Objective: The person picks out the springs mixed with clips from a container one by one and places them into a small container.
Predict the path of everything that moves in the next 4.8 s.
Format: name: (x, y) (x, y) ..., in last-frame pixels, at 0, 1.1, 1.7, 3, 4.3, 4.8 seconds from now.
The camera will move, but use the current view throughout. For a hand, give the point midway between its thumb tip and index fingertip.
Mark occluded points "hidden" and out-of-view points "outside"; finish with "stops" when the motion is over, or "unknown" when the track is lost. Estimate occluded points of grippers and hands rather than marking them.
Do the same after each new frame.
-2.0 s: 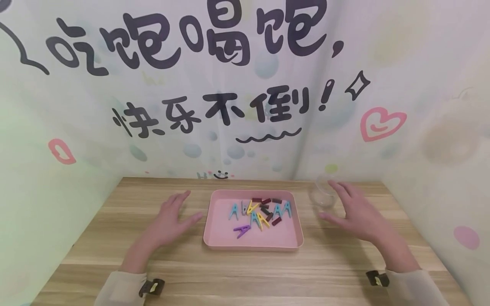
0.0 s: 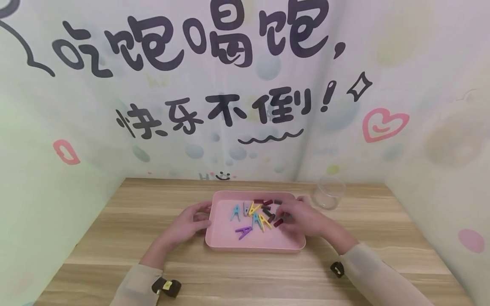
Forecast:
dark red spring: (279, 223) (280, 223) (282, 216) (317, 189) (333, 180) hidden
right hand: (278, 223) (276, 227) (274, 214) (314, 192) (330, 183) (329, 176)

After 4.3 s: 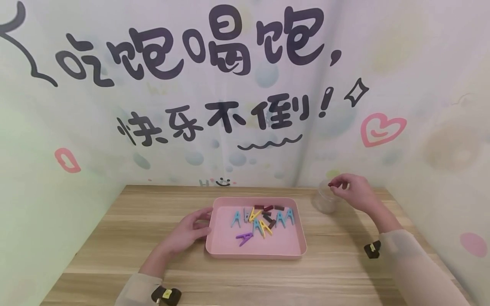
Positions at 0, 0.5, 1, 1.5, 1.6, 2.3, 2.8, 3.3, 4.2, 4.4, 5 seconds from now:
right hand: (330, 187) (329, 181) (316, 184) (301, 192) (298, 193) (279, 208) (271, 220) (272, 224) (270, 231) (270, 230) (274, 227)

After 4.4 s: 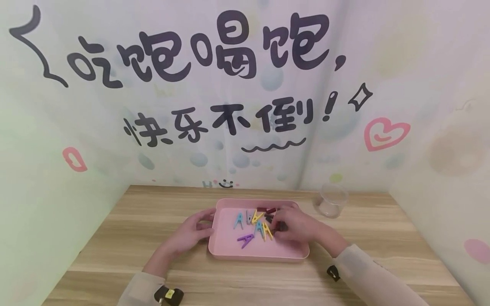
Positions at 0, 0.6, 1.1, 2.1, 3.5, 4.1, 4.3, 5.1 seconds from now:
dark brown spring: (276, 226) (278, 224) (283, 222) (300, 209) (334, 189) hidden hidden hidden
right hand: (273, 232) (277, 229) (282, 224) (299, 213) (331, 192) (333, 186) (333, 183) (305, 192)

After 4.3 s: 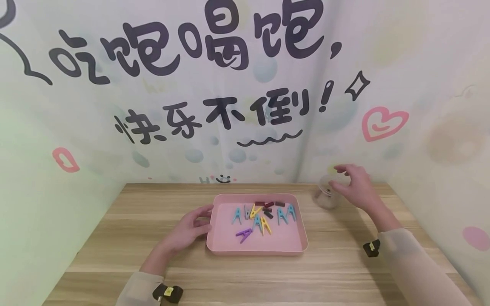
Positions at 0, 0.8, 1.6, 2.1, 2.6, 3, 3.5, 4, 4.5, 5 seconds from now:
dark brown spring: (279, 204) (279, 204) (279, 204) (279, 204) (279, 204) (281, 205) (282, 204) (283, 202) (286, 197) (291, 195)
right hand: (331, 176) (303, 186) (284, 202) (280, 206) (278, 206) (277, 207) (280, 210) (282, 204) (283, 200) (288, 198)

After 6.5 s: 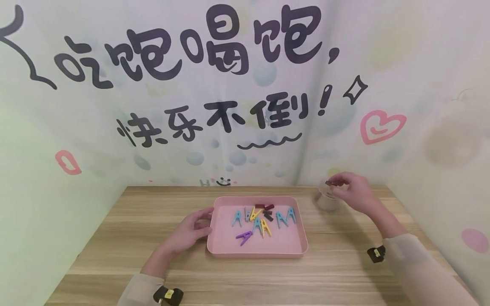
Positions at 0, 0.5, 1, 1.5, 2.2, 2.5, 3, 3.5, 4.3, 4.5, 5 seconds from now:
right hand: (329, 185) (331, 185) (327, 183) (309, 190) (284, 202) (273, 207) (266, 213) (264, 217) stops

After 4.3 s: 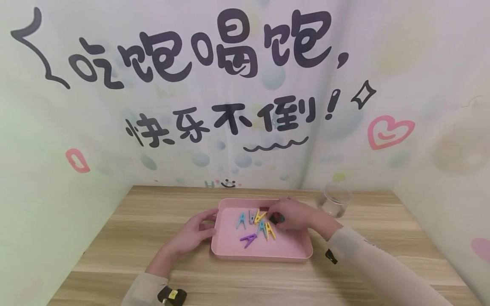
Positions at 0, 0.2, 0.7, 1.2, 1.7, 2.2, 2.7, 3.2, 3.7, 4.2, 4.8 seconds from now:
black spring: (274, 219) (274, 219) (274, 217) (276, 213) (284, 209) (298, 203) (313, 196) (332, 189) (341, 187) hidden hidden
right hand: (271, 223) (271, 223) (272, 220) (275, 216) (282, 212) (295, 205) (312, 199) (330, 192) (339, 190) (334, 184) (311, 188)

